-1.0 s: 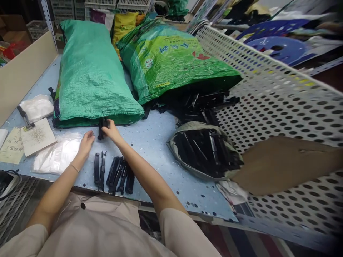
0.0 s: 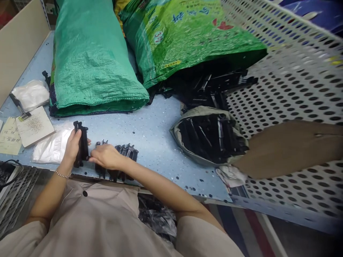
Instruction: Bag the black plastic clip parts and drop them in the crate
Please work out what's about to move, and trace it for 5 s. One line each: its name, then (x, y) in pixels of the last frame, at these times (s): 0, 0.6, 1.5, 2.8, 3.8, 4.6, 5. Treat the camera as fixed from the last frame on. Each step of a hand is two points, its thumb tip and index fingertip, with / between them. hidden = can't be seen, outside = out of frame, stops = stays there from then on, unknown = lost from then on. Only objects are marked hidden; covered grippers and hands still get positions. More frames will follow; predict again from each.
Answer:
black plastic clip pair: (81, 143) (102, 143) stops
black plastic clip pair: hidden (102, 110) (85, 149) (92, 149) (85, 148) (78, 133) (71, 135)
black plastic clip pair: (102, 164) (102, 164) (102, 164) (113, 146) (109, 142) stops
black plastic clip pair: (117, 165) (117, 165) (117, 165) (122, 148) (123, 151) stops
black plastic clip pair: (129, 153) (129, 153) (129, 153) (132, 147) (137, 149) stops
left hand: (81, 130)/(83, 132) (89, 144)/(86, 135) (79, 136)/(97, 143) (92, 141)/(93, 143) (74, 148)/(74, 142) (67, 145)/(63, 143) (65, 146)/(59, 145)
right hand: (89, 155)/(94, 154) (100, 113)/(103, 113) (94, 136)/(94, 133) (122, 155)/(121, 144) (84, 164)/(84, 155) (77, 141)/(75, 141) (74, 144)/(73, 144)

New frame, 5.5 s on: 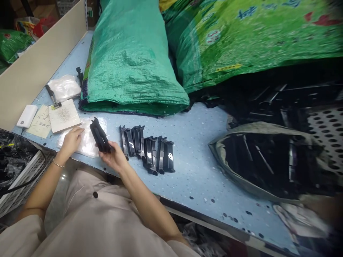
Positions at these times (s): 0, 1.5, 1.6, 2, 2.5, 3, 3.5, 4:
black plastic clip pair: (126, 141) (126, 141) (126, 141) (120, 138) (107, 145) (118, 144) (269, 243) hidden
small clear plastic bag: hidden (86, 135) (86, 135) (85, 136) (85, 137) (116, 143) (256, 245) hidden
left hand: (80, 135)/(86, 130) (91, 137)/(89, 138) (91, 137)/(89, 138) (86, 137)/(88, 135) (88, 137)/(89, 134) (104, 160)/(114, 153) (132, 175)/(142, 171) (95, 139)/(90, 141)

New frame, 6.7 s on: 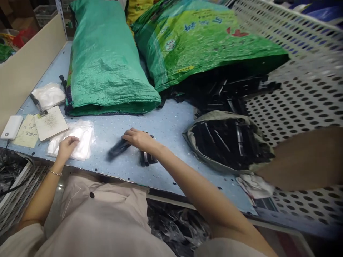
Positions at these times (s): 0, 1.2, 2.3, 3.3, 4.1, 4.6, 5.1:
black plastic clip pair: (148, 156) (148, 156) (148, 156) (92, 151) (97, 144) (220, 234) hidden
small clear plastic bag: (75, 141) (127, 156) hidden hidden hidden hidden hidden
small clear plastic bag: hidden (72, 139) (72, 139) (74, 139) (92, 141) (214, 235) hidden
left hand: (79, 142)/(77, 141) (119, 186)/(134, 181) (81, 146)/(78, 147) (75, 142)/(72, 140) (89, 160)/(97, 151) (113, 174)/(124, 168) (109, 170)/(116, 165)

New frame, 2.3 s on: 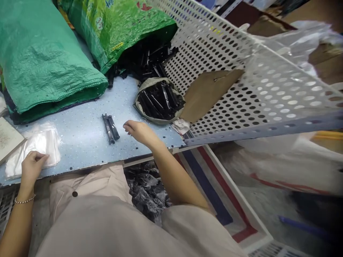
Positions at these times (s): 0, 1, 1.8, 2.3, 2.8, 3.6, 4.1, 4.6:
black plastic clip pair: (110, 128) (56, 157) (56, 148) (169, 171) hidden hidden hidden hidden
small clear plastic bag: (36, 150) (38, 150) (57, 145) (167, 173) hidden hidden hidden hidden
teal woven sack: (43, 61) (43, 61) (43, 61) (43, 61) (43, 61) (36, 47) (34, 40) (37, 49)
left hand: (47, 155)/(45, 157) (38, 154)/(34, 154) (56, 167)/(58, 155) (85, 168)/(92, 158) (82, 165)/(87, 158) (55, 102)/(54, 98) (38, 70)/(33, 71) (60, 96)/(60, 92)
right hand: (126, 130)/(124, 131) (64, 158)/(65, 160) (63, 155)/(64, 148) (175, 180)/(185, 182) unknown

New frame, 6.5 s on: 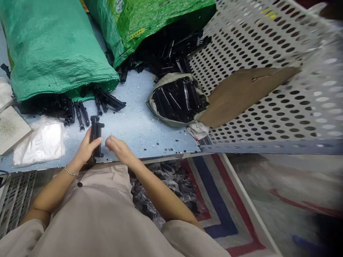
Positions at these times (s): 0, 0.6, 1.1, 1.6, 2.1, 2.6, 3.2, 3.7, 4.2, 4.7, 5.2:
black plastic clip pair: (96, 137) (112, 153) stops
black plastic clip pair: (113, 101) (111, 98) (98, 134) (88, 136) (95, 151) stops
black plastic clip pair: (81, 114) (81, 114) (81, 114) (81, 114) (85, 118) (86, 134) (82, 148) (93, 155) stops
black plastic clip pair: hidden hidden hidden hidden hidden (78, 110) (81, 114) (74, 135) (65, 141) (77, 152) (77, 152)
black plastic clip pair: hidden hidden hidden hidden hidden hidden hidden hidden hidden (62, 111) (71, 130)
left hand: (102, 137)/(99, 125) (102, 138)/(99, 132) (98, 127)/(98, 118) (87, 129)/(84, 123) (84, 121)/(83, 112) unknown
right hand: (103, 141)/(104, 147) (114, 104)/(117, 99) (104, 124)/(104, 126) (94, 144)/(99, 147) (96, 123)/(94, 127) (95, 125)/(94, 136) (84, 120)/(88, 115) (83, 128)/(87, 128) (79, 147)/(85, 152) (64, 114)/(64, 110) (76, 121)/(79, 124)

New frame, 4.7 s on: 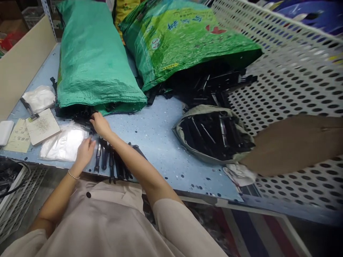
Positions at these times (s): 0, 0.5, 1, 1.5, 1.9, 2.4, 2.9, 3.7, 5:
black plastic clip pair: (137, 153) (137, 153) (137, 153) (137, 153) (137, 153) (170, 154) stops
black plastic clip pair: (124, 165) (124, 165) (124, 165) (124, 165) (124, 165) (159, 154) (147, 155) stops
black plastic clip pair: (90, 119) (97, 137) (87, 146) (95, 152) (99, 151) (98, 148) (101, 142) (80, 153) hidden
black plastic clip pair: hidden hidden (111, 107) (108, 118) (117, 119) stops
left hand: (95, 139)/(93, 135) (99, 138)/(99, 127) (88, 142)/(87, 145) (95, 148)/(92, 142) (98, 147)/(96, 141) (100, 142)/(95, 140) (76, 148)/(75, 150) (64, 151)/(70, 139) (79, 147)/(76, 144)
right hand: (91, 121)/(91, 118) (103, 130)/(104, 133) (96, 139)/(99, 141) (110, 116)/(112, 117) (123, 123)/(125, 116) (132, 152)/(129, 140) (106, 156)/(103, 151) (89, 154)/(83, 159) unknown

